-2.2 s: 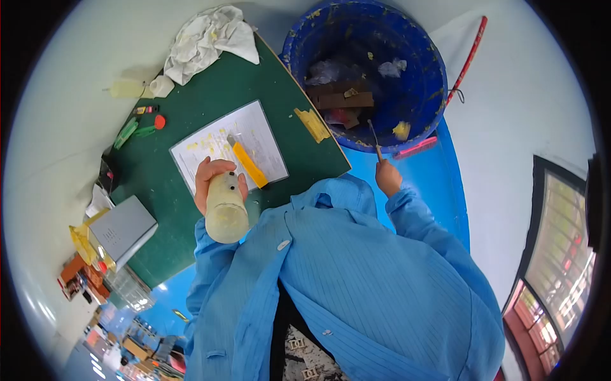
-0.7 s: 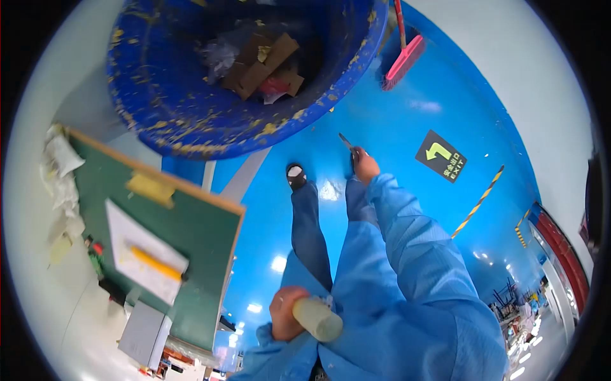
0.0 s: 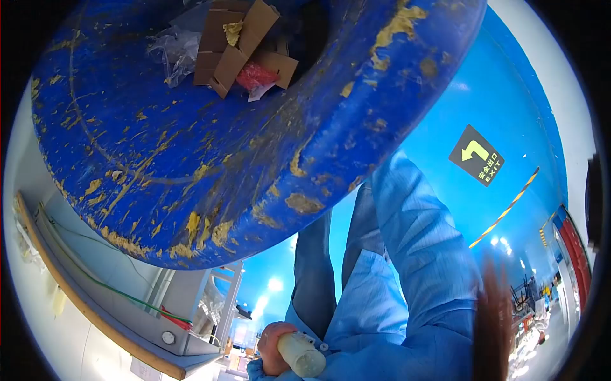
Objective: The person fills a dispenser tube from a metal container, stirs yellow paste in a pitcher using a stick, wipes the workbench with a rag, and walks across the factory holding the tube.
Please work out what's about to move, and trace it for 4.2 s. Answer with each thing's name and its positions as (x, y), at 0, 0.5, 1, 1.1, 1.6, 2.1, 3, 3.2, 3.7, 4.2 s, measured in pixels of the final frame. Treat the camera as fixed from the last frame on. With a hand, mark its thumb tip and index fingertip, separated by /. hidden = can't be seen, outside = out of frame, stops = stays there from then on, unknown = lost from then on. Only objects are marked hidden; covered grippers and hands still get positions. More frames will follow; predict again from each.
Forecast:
translucent yellowish dispenser tube: (300, 353) (310, 364) outside outside outside outside outside outside outside outside
wooden-handled metal spatula: (378, 154) (386, 147) hidden hidden (156, 38) hidden hidden hidden hidden hidden
left hand: (300, 335)/(289, 328) (315, 351)/(300, 339) outside outside outside outside outside outside outside outside
right hand: (359, 120)/(355, 112) (405, 172)/(393, 160) unknown

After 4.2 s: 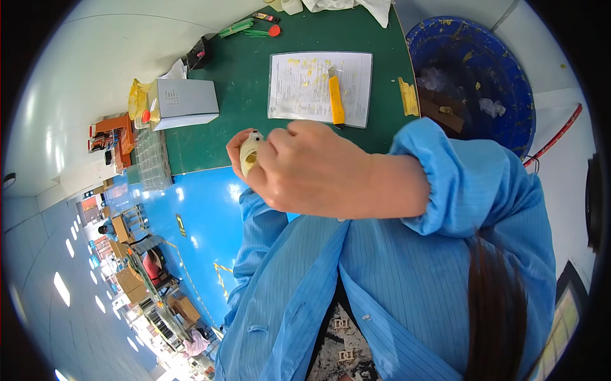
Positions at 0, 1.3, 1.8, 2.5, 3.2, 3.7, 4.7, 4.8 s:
translucent yellowish dispenser tube: (250, 154) (298, 163) (304, 160) (313, 145) (307, 147) (317, 153) (287, 174) (276, 179)
wooden-handled metal spatula: hidden (483, 127) (466, 107) (449, 119) (451, 98) (435, 108) (449, 91) (440, 81)
left hand: (277, 140)/(254, 137) (320, 147)/(302, 135) (324, 151)/(309, 140) (334, 143)/(316, 133) (335, 138)/(312, 127) (336, 150)/(317, 143) (318, 156)/(292, 144) (307, 160)/(283, 147)
right hand: (286, 175)/(292, 172) (489, 137)/(487, 144) (468, 107)/(462, 109) (448, 128)/(445, 131) (464, 117)/(466, 113) (434, 117)/(437, 122) (467, 114)/(468, 110) (454, 111)/(451, 109)

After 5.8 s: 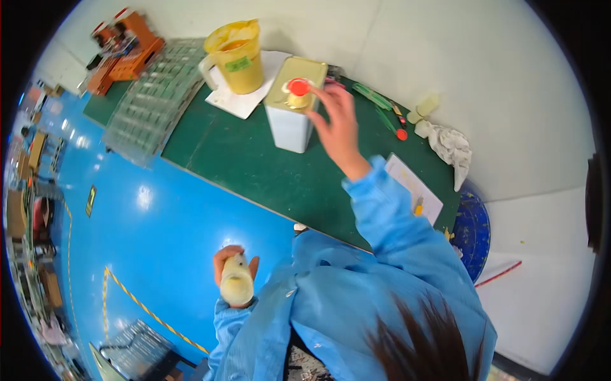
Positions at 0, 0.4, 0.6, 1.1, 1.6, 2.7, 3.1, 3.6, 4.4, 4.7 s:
translucent yellowish dispenser tube: (236, 278) (215, 263) (227, 239) (240, 223) (243, 218) (227, 227) (233, 235) stops
wooden-handled metal spatula: (441, 219) (422, 205) (422, 205) hidden hidden hidden hidden hidden hidden hidden
rectangular metal can: (294, 103) (294, 103) (294, 103) (294, 103) (300, 104) (241, 171) (241, 186) stops
red can cap: (299, 87) (314, 77) (340, 120) (342, 160) stops
left hand: (257, 261)/(235, 253) (238, 248)/(218, 241) (251, 226)/(230, 214) (257, 213)/(238, 203) (250, 222)/(233, 215) (227, 233)/(219, 229) (231, 240)/(225, 236) (237, 239)/(229, 234) stops
right hand: (311, 112)/(315, 95) (326, 75)/(318, 75) (349, 109)/(340, 116) (328, 114)/(336, 83) (324, 105)/(300, 66) (240, 198)/(203, 164) (238, 218)/(202, 199) (249, 197)/(209, 189) stops

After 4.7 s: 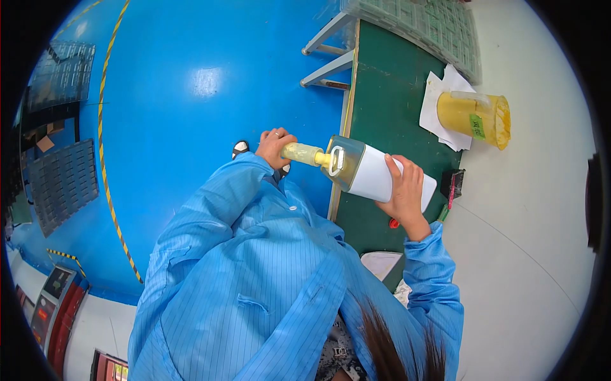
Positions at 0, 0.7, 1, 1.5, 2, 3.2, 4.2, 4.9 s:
rectangular metal can: (379, 174) (376, 175) (375, 175) (373, 175) (379, 178) (374, 176) (368, 175) (367, 174)
right hand: (381, 191)/(388, 156) (377, 191)/(379, 152) (376, 192)/(377, 154) (372, 193)/(369, 151) (370, 195)/(369, 152) (368, 193)/(365, 151) stops

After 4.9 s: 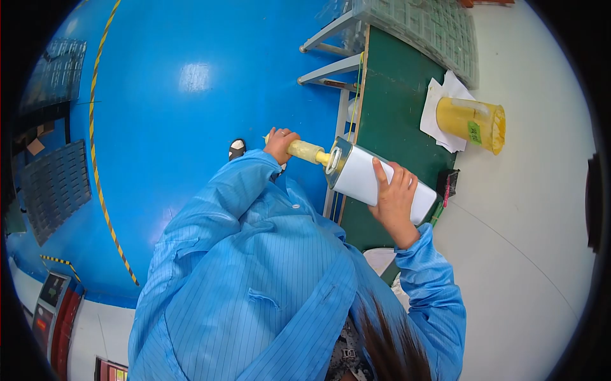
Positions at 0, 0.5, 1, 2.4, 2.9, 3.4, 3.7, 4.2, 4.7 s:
right hand: (375, 196)/(377, 158) (374, 196)/(375, 158) (371, 197)/(370, 156) (372, 195)/(366, 155) (371, 194)/(364, 155) (370, 194)/(364, 155) (371, 194)/(367, 155) (369, 194)/(365, 155) (367, 192)/(358, 154)

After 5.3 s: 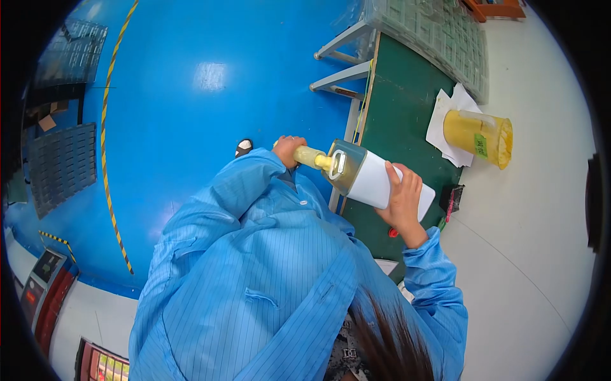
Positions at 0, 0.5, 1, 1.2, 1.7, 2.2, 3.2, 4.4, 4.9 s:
translucent yellowish dispenser tube: (305, 154) (310, 161) (320, 160) (313, 155) (306, 152) (305, 149) stops
rectangular metal can: (378, 180) (383, 181) (392, 185) (386, 180) (379, 177) (379, 181) (375, 181) stops
left hand: (298, 163)/(306, 147) (305, 166)/(310, 154) (317, 165)/(321, 153) (307, 160)/(313, 148) (300, 158)/(306, 145) (297, 154)/(303, 142) stops
right hand: (378, 197)/(388, 162) (388, 205)/(402, 170) (398, 210)/(419, 177) (389, 204)/(405, 170) (377, 202)/(384, 164) (375, 200)/(380, 163) (370, 200)/(367, 161) (368, 198)/(362, 158) (367, 197)/(361, 158)

